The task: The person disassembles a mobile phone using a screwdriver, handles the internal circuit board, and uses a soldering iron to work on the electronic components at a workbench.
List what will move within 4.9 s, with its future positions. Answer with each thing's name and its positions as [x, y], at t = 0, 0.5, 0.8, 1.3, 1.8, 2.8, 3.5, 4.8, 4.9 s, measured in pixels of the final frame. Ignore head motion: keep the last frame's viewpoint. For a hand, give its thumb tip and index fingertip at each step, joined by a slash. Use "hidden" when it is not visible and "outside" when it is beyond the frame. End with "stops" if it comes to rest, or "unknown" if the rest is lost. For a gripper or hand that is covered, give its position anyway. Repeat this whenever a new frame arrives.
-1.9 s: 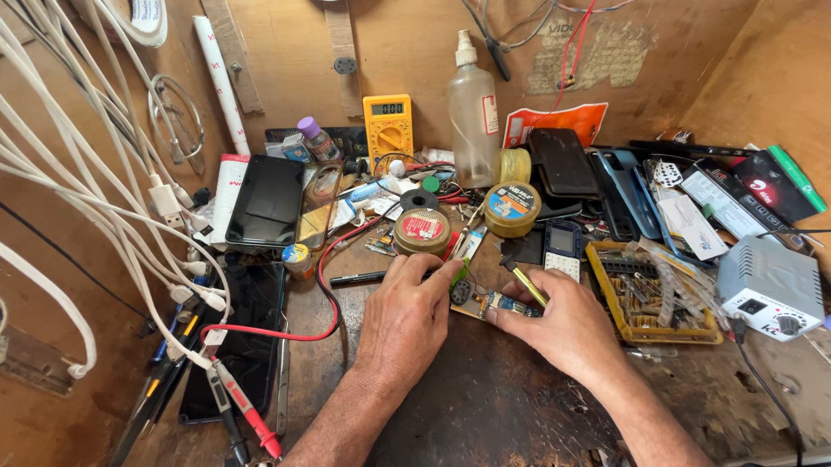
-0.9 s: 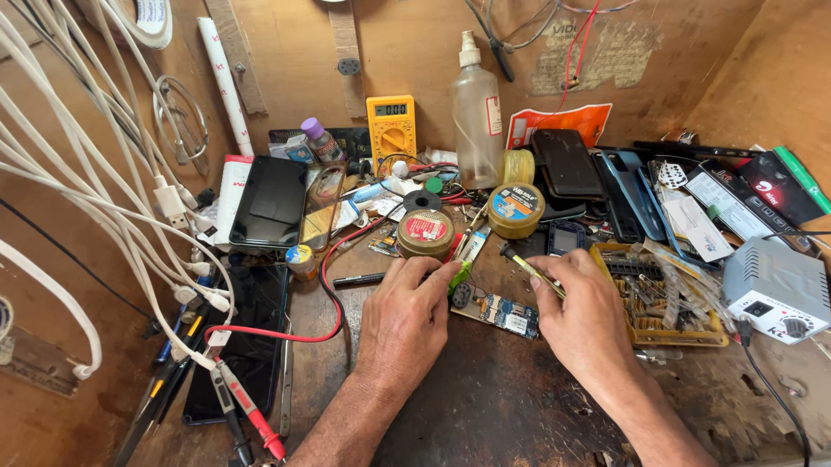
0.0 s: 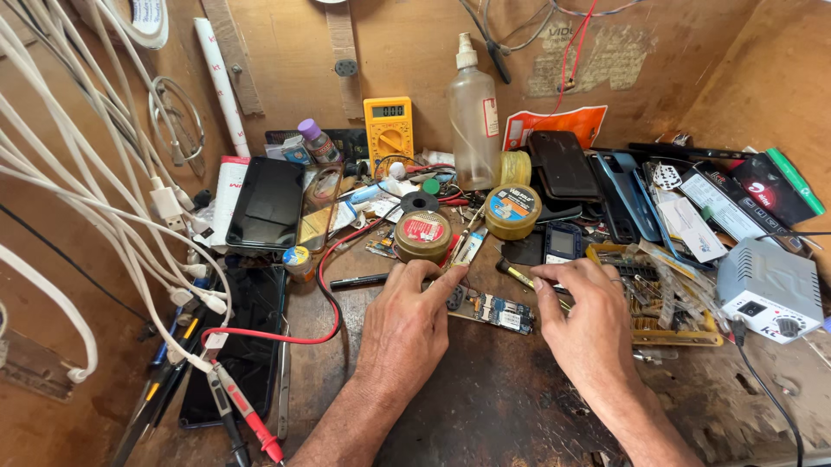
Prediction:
soldering iron with lavender handle: hidden hidden hidden outside outside outside [596, 317] [566, 325] [566, 325]
left hand: [438, 302]/[460, 264] [443, 287]/[447, 259] [451, 291]/[451, 261] [446, 287]/[448, 262] [452, 290]/[451, 259] [450, 287]/[454, 257] [447, 291]/[453, 257] [442, 300]/[450, 259] [441, 302]/[449, 259]
right hand: [538, 288]/[537, 276] [541, 291]/[540, 281] [541, 290]/[540, 282] [543, 290]/[542, 281] [557, 287]/[561, 277] outside [587, 315]/[569, 298] [537, 325]/[530, 310] [537, 324]/[531, 308]

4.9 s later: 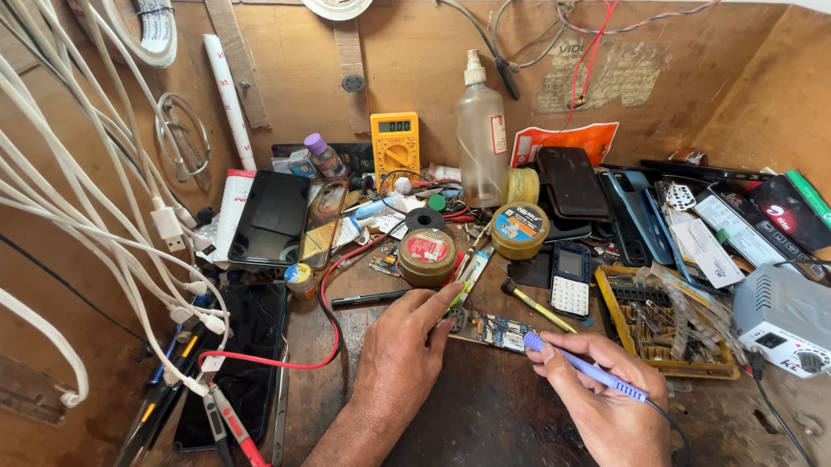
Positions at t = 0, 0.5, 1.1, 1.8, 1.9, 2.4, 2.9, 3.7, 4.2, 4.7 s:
soldering iron with lavender handle: [582, 366] [582, 367] [583, 367] [582, 366] [582, 366] [581, 366] [583, 368] [601, 365] [604, 364] [657, 373]
left hand: [448, 326]/[457, 282] [448, 325]/[458, 283] [448, 327]/[456, 284] [449, 326]/[458, 284] [448, 326]/[457, 283] [448, 326]/[457, 284] [448, 326]/[459, 284] [456, 322]/[464, 282] [456, 323]/[464, 282] [473, 324]/[463, 278]
right hand: [548, 352]/[540, 334] [548, 352]/[541, 335] [549, 352]/[541, 335] [551, 351]/[543, 335] [549, 352]/[541, 336] [548, 353]/[541, 336] [550, 355]/[543, 337] [547, 356]/[546, 342] [547, 355]/[542, 341] [603, 348]/[596, 334]

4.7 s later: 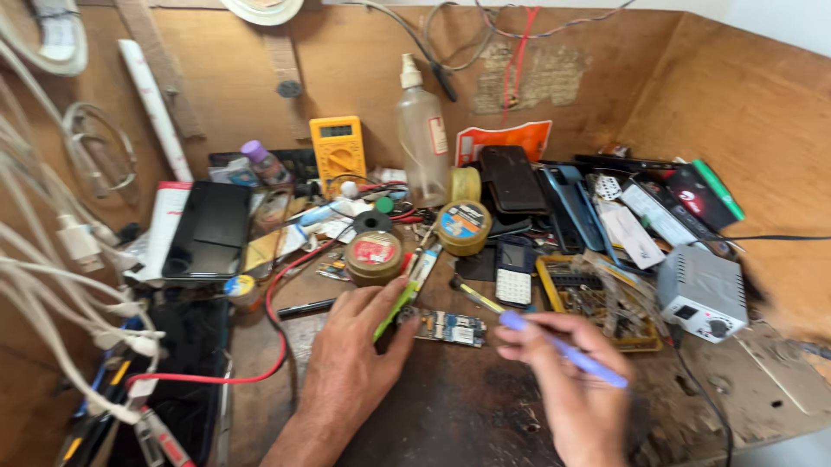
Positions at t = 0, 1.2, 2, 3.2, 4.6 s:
lime green phone casing: [395, 310] [380, 323] stops
soldering iron with lavender handle: [561, 348] [619, 344] [584, 356] [542, 311] [534, 296]
left hand: [413, 321]/[402, 276] [621, 311]/[636, 336] [591, 319]/[600, 348] [523, 288]/[542, 301] [523, 273]/[537, 290]
right hand: [535, 332]/[528, 320] [596, 383]/[604, 357] [704, 314]/[718, 340] [549, 369]/[561, 326] [538, 417]/[541, 368]

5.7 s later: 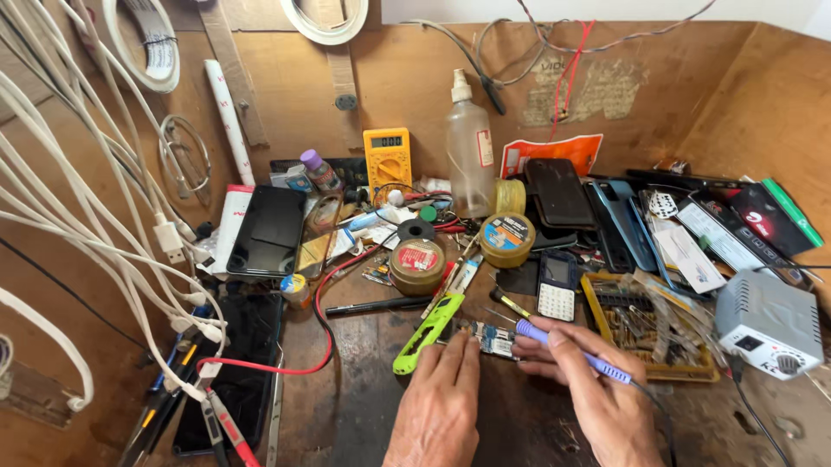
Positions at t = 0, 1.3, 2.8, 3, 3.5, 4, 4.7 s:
soldering iron with lavender handle: [573, 352] [564, 366] stops
right hand: [557, 333]/[536, 320] [531, 358]/[526, 341] stops

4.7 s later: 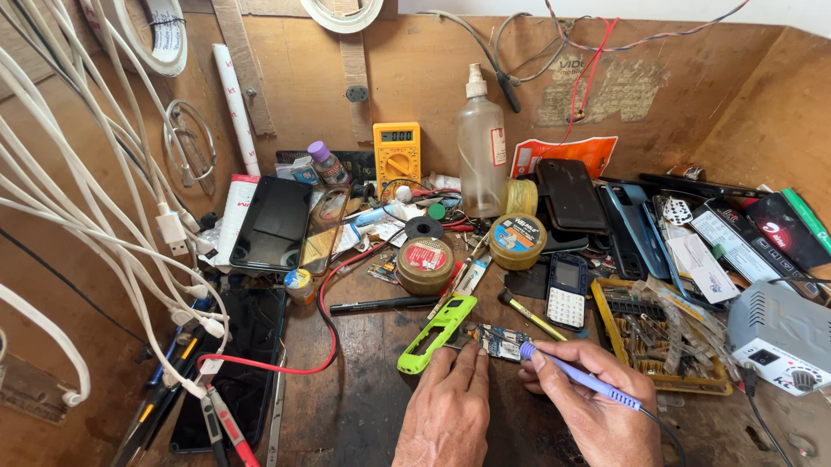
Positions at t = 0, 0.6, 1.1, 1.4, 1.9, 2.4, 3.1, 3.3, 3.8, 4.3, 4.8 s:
lime green phone casing: [436, 333] [436, 333] [436, 333] [436, 333] [436, 333] [436, 333] [436, 333] [434, 331] [450, 312] [458, 307] [450, 311]
soldering iron with lavender handle: [578, 376] [578, 375] [577, 376] [577, 377] [578, 376] [579, 375] [576, 384] [554, 376] stops
left hand: [466, 406]/[478, 348] [466, 405]/[477, 348] [464, 405]/[476, 347] [464, 406]/[476, 348] [465, 405]/[477, 347] [465, 404]/[477, 347] [462, 405]/[478, 348] [459, 392]/[477, 345] [437, 340]/[447, 313] [462, 329]/[460, 311] [465, 327]/[460, 315]
right hand: [543, 363]/[536, 346] [541, 361]/[534, 345] [539, 362]/[533, 346] [537, 363]/[532, 348] [541, 360]/[536, 344] [541, 361]/[537, 346] [542, 355]/[531, 323] [522, 361]/[514, 335] stops

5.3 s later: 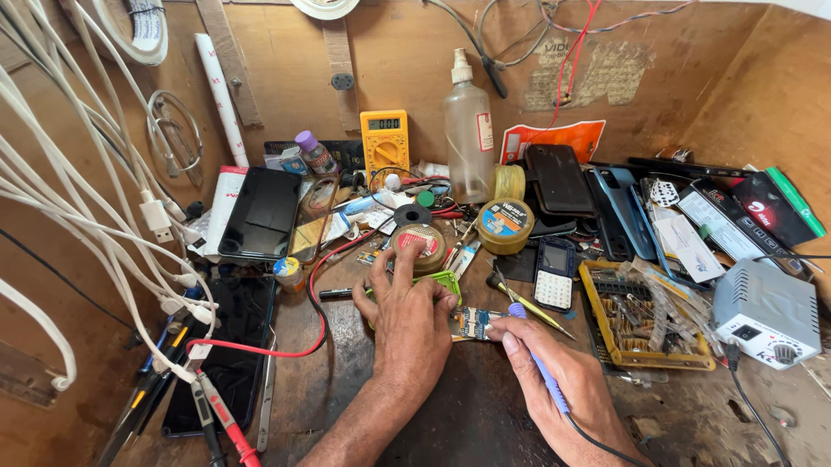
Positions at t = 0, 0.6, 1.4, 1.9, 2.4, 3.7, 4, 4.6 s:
soldering iron with lavender handle: [540, 361] [541, 360] [540, 362] [573, 349] [578, 355] [568, 358] stops
right hand: [509, 342]/[500, 323] [510, 340]/[501, 321] [511, 343]/[503, 325] [559, 323]/[535, 288] [535, 334]/[529, 323] [521, 344]/[517, 333] stops

